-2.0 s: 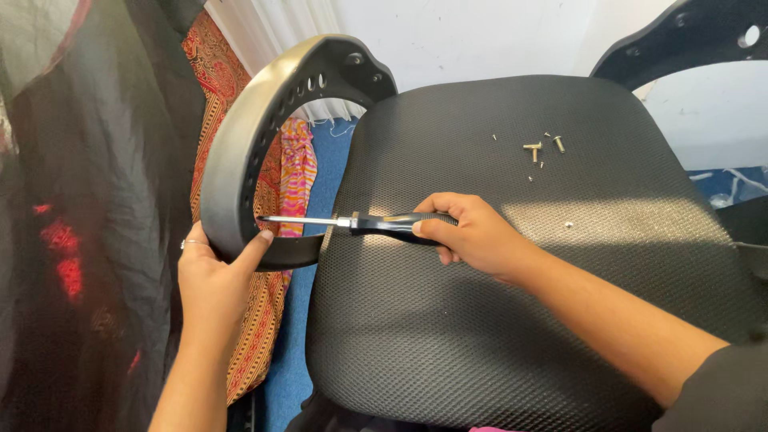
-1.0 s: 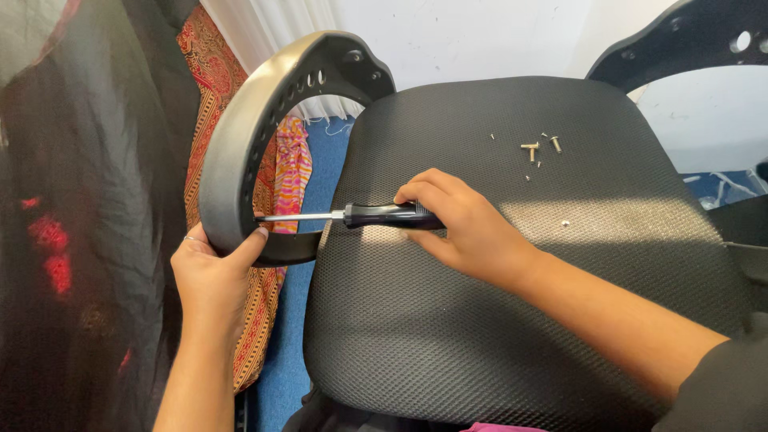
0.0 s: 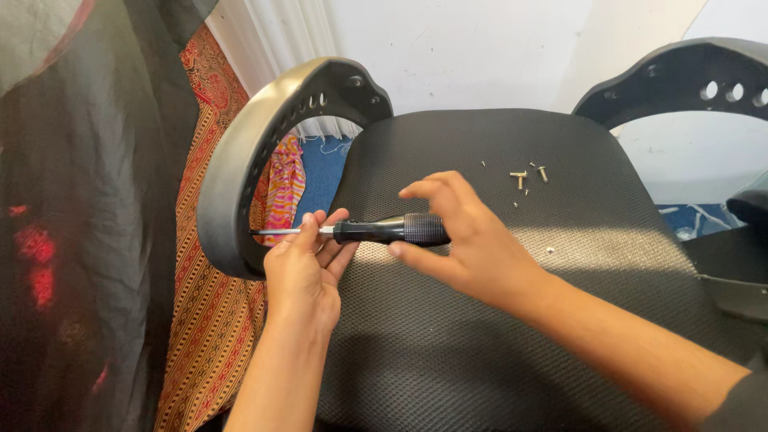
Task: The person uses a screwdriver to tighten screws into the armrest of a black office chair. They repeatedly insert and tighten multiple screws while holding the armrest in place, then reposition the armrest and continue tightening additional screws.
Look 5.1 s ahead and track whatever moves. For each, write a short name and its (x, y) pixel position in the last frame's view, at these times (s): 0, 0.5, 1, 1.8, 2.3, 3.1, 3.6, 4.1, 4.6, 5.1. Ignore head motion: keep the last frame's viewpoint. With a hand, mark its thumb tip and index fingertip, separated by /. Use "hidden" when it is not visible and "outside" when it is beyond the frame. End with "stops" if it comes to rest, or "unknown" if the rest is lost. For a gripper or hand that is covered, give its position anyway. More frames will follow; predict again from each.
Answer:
black-handled screwdriver: (352, 230) (348, 230) (348, 223) (343, 210) (340, 227) (347, 227) (347, 217) (348, 231) (352, 236) (353, 214)
left hand: (305, 215)/(321, 217) (304, 220)/(326, 219) (326, 217)/(338, 220) (251, 231)/(227, 201) (249, 229)/(226, 202) (252, 235)/(228, 207) (255, 237)/(230, 211) (256, 237)/(231, 212) (259, 235)/(234, 210) (262, 234)/(229, 210)
right hand: (403, 244)/(408, 205) (406, 249)/(411, 217) (399, 233)/(405, 213) (401, 235)/(391, 192) (387, 232)/(378, 222) (386, 247)/(382, 219) (392, 231)/(378, 205) (372, 253)/(375, 227) (373, 250)/(382, 239) (382, 221)/(370, 208)

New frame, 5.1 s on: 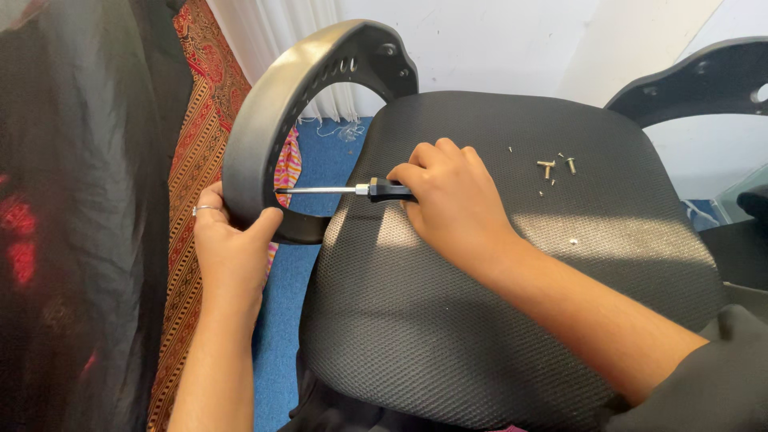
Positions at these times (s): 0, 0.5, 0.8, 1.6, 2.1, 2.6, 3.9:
black-handled screwdriver: (377, 190) (379, 189) (380, 182) (378, 201) (375, 193) (378, 192) (398, 208)
left hand: (277, 207)/(241, 180) (365, 188)/(380, 200) (363, 177)/(374, 186) (357, 200)/(365, 187) (368, 192)/(370, 176) (369, 186)/(377, 194) (272, 208)/(240, 182)
right hand: (406, 198)/(395, 183) (409, 198)/(392, 177) (412, 198)/(417, 154) (448, 202)/(447, 212) (455, 189)/(455, 182) (449, 210)/(453, 167) (467, 206)/(459, 224)

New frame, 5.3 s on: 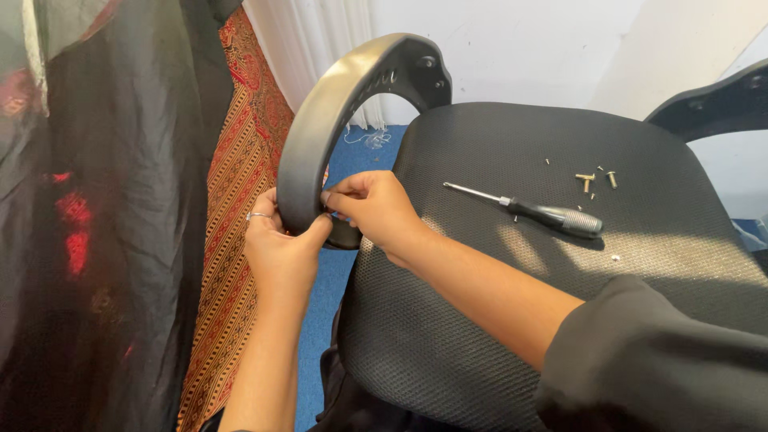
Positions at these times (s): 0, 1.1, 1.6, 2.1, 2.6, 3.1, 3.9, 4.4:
black-handled screwdriver: (526, 209) (521, 203) (514, 256) (502, 243) stops
small dark screw: hidden hidden hidden hidden (327, 203) (326, 201) (439, 193) (536, 213)
right hand: (324, 197)/(324, 202) (519, 224)/(533, 209) (495, 244)/(522, 229) (362, 215)/(363, 215) (335, 203)/(334, 206) (337, 203)/(331, 196) (444, 195)/(447, 191) (544, 210)/(541, 206)

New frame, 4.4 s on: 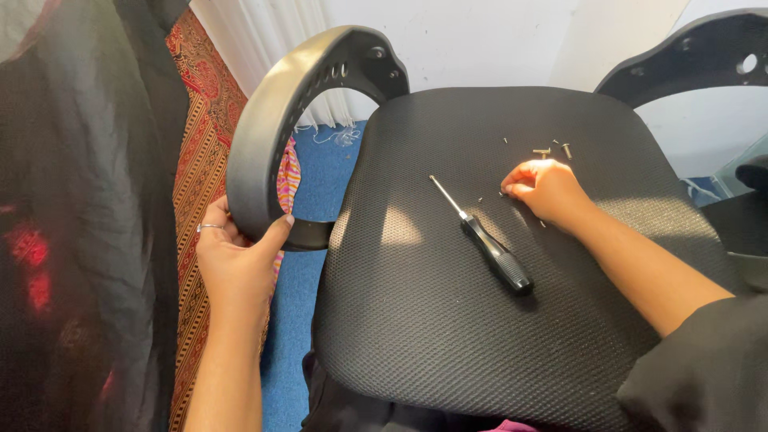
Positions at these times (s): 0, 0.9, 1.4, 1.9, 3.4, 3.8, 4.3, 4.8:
black-handled screwdriver: (481, 235) (469, 225) (416, 169) (383, 140) (390, 132) (391, 118) (390, 117) (385, 116)
left hand: (288, 218)/(253, 193) (259, 84)/(260, 90) (284, 93)/(255, 68) (284, 93)/(257, 67) (289, 98)/(262, 73) (290, 101)/(261, 75) (302, 102)/(286, 62) (342, 134)/(350, 117)
right hand: (509, 190)/(506, 186) (476, 256)/(479, 230) (434, 206)/(427, 179) (404, 177)/(396, 148) (417, 166)/(400, 141) (425, 143)/(405, 113) (427, 133)/(401, 111) (428, 126)/(403, 104)

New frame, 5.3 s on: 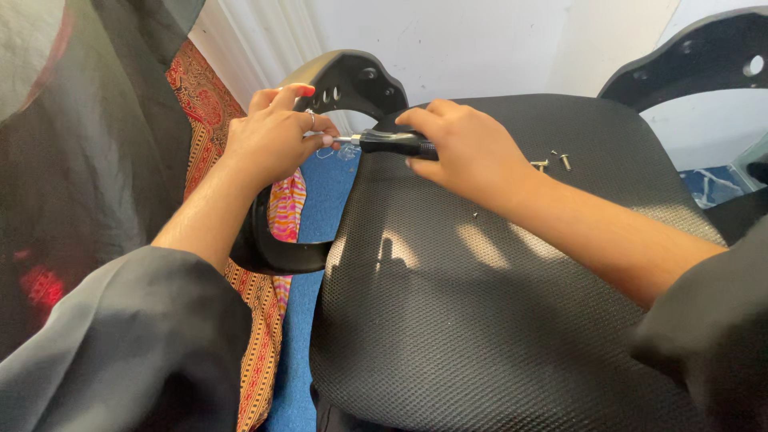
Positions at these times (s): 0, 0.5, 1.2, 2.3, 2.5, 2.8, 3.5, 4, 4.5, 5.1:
black-handled screwdriver: (372, 140) (377, 142) (381, 141) (383, 145) (382, 146) (380, 155) (381, 152) (382, 158) (380, 142) (382, 145)
left hand: (331, 143)/(332, 136) (328, 145)/(331, 132) (264, 86)/(245, 109) (266, 86)/(262, 121) (267, 84)/(262, 116) (265, 83)/(261, 115) (264, 85)/(259, 113) stops
right hand: (410, 159)/(404, 118) (436, 130)/(434, 158) (427, 153)/(427, 124) (434, 150)/(435, 128) (427, 170)/(431, 135) (430, 183)/(422, 142) (411, 176)/(413, 147) (414, 178)/(406, 159) (417, 158)/(405, 127) (417, 162)/(403, 138)

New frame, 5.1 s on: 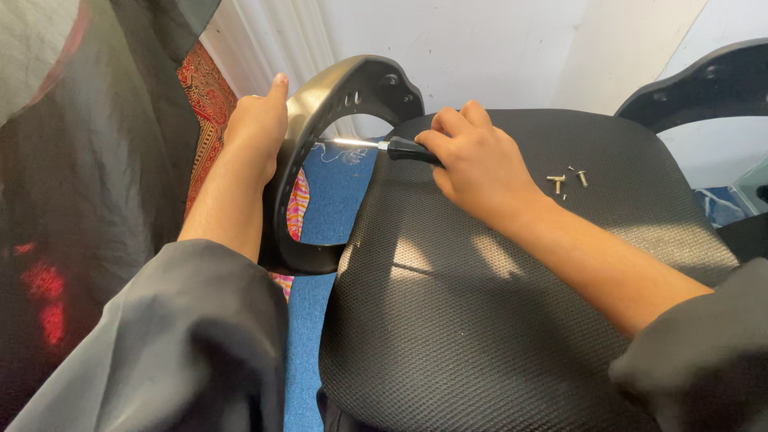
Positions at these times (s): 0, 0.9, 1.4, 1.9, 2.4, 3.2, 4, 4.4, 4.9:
black-handled screwdriver: (400, 148) (403, 150) (404, 151) (405, 153) (405, 156) (420, 140) (364, 125) stops
left hand: (279, 80)/(268, 109) (282, 80)/(272, 108) (285, 82)/(276, 108) (286, 83)/(279, 109) (287, 84)/(281, 111) (291, 86)/(282, 112) (295, 89)/(285, 122) stops
right hand: (434, 166)/(421, 142) (437, 171)/(427, 144) (434, 172)/(429, 145) (440, 168)/(433, 145) (431, 176)/(429, 158) (410, 171)/(419, 165) (329, 142)/(330, 144) (326, 144)/(330, 143) (331, 138)/(331, 143)

